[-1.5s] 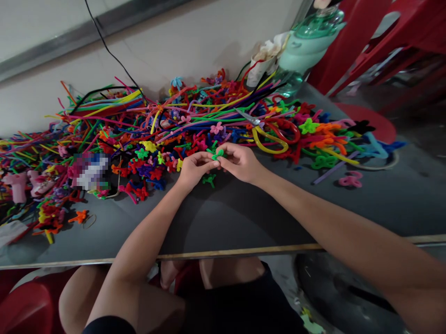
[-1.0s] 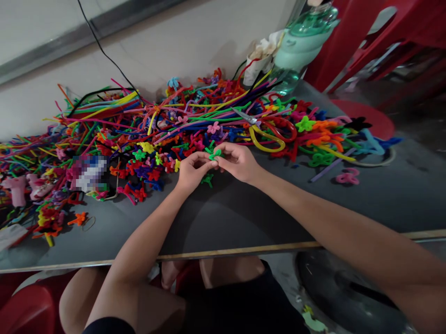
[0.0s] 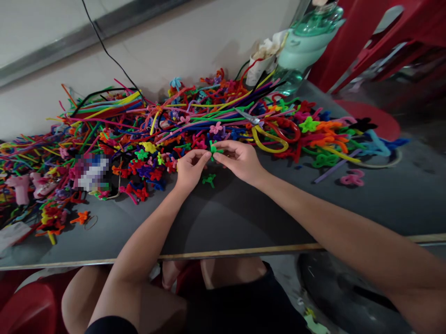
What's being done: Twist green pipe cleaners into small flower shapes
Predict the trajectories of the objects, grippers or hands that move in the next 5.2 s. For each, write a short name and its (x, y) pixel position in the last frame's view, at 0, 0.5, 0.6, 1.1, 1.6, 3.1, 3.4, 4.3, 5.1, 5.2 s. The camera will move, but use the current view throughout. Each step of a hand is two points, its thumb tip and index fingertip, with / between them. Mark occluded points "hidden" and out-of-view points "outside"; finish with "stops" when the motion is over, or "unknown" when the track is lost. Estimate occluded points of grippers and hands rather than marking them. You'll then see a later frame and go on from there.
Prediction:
green pipe cleaner flower: (213, 149) (214, 155) (214, 156) (215, 151) (214, 154) (212, 152) (206, 161) (212, 155) (214, 151) (214, 152)
left hand: (212, 153)/(210, 155) (214, 157)/(212, 160) (217, 161)/(211, 162) (212, 155)/(210, 151) (213, 159)/(212, 157) (206, 159)/(203, 163) (201, 163)/(197, 167) (204, 156)/(199, 165) (201, 151)/(202, 150) (203, 153)/(205, 150)
right hand: (212, 156)/(210, 150) (212, 158)/(213, 158) (211, 161)/(214, 161) (213, 151)/(214, 155) (210, 157)/(212, 160) (216, 159)/(210, 155) (211, 163)/(206, 161) (211, 157)/(215, 156) (213, 151)/(218, 152) (214, 152)/(218, 152)

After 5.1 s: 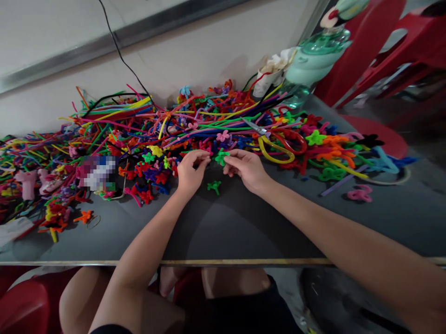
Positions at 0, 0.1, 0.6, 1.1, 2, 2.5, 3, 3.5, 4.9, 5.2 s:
left hand: (208, 157)/(209, 155) (211, 159)/(212, 156) (215, 159)/(215, 162) (214, 160)/(214, 163) (219, 165)/(215, 169) (222, 165)/(214, 167) (225, 169)/(218, 166) (221, 167)/(219, 164) (215, 162)/(215, 158) (218, 166)/(220, 159)
right hand: (221, 158)/(225, 159) (222, 158)/(225, 159) (219, 161)/(224, 160) (218, 162)/(222, 159) (218, 167)/(218, 167) (218, 165)/(216, 168) (219, 170)/(218, 171) (220, 168)/(219, 167) (219, 162)/(214, 160) (226, 162)/(221, 146)

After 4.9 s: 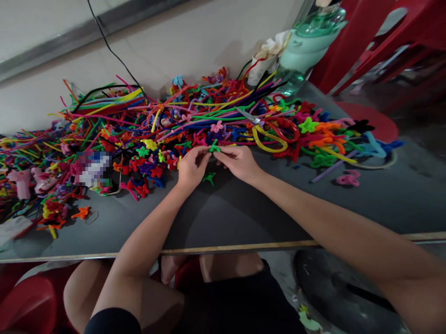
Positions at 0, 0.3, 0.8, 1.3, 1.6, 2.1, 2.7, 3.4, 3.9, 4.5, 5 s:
green pipe cleaner flower: (215, 148) (216, 151) (217, 150) (217, 154) (217, 156) (215, 150) (217, 151) (218, 152) (219, 160) (216, 152) (211, 153)
left hand: (209, 154)/(209, 149) (212, 157)/(213, 151) (209, 154)/(212, 150) (216, 155)/(213, 153) (219, 159)/(214, 156) (214, 155)/(212, 153) (216, 156)/(214, 151) (215, 155)/(214, 151) (219, 165)/(214, 160) (217, 158)/(214, 152) (210, 153)/(211, 155)
right hand: (212, 154)/(207, 152) (219, 154)/(214, 138) (215, 151)/(216, 151) (212, 156)/(214, 155) (214, 159)/(214, 157) (216, 155)/(211, 153) (214, 153)/(211, 150) (214, 155)/(212, 152) (218, 161)/(215, 159) (220, 154)/(206, 144) (216, 156)/(210, 150)

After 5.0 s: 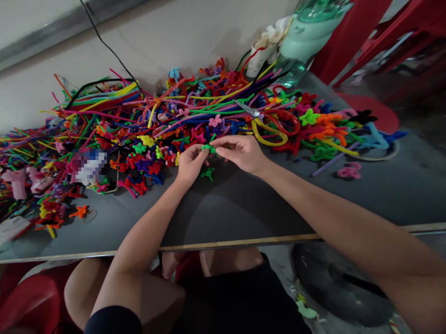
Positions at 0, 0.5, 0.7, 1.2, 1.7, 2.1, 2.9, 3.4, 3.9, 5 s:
left hand: (208, 148)/(209, 150) (212, 147)/(213, 156) (213, 148)/(214, 161) (208, 152)/(211, 148) (210, 154)/(213, 153) (211, 157)/(215, 156) (209, 151)/(211, 148) (210, 152)/(209, 140) (214, 153)/(213, 144) (215, 153)/(217, 144)
right hand: (214, 151)/(208, 145) (214, 151)/(211, 146) (214, 149)/(211, 146) (213, 150)/(209, 147) (214, 152)/(211, 150) (213, 159)/(213, 154) (213, 154)/(210, 149) (217, 147)/(210, 144) (219, 146)/(212, 145) (212, 151)/(210, 148)

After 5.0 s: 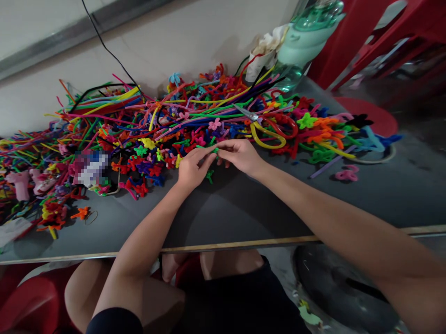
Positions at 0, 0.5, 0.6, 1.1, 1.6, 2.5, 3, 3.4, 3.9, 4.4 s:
left hand: (215, 155)/(217, 147) (215, 157)/(218, 149) (215, 157)/(217, 150) (214, 157)/(216, 152) (214, 156)/(212, 155) (213, 154)/(211, 153) (212, 155)/(213, 155) stops

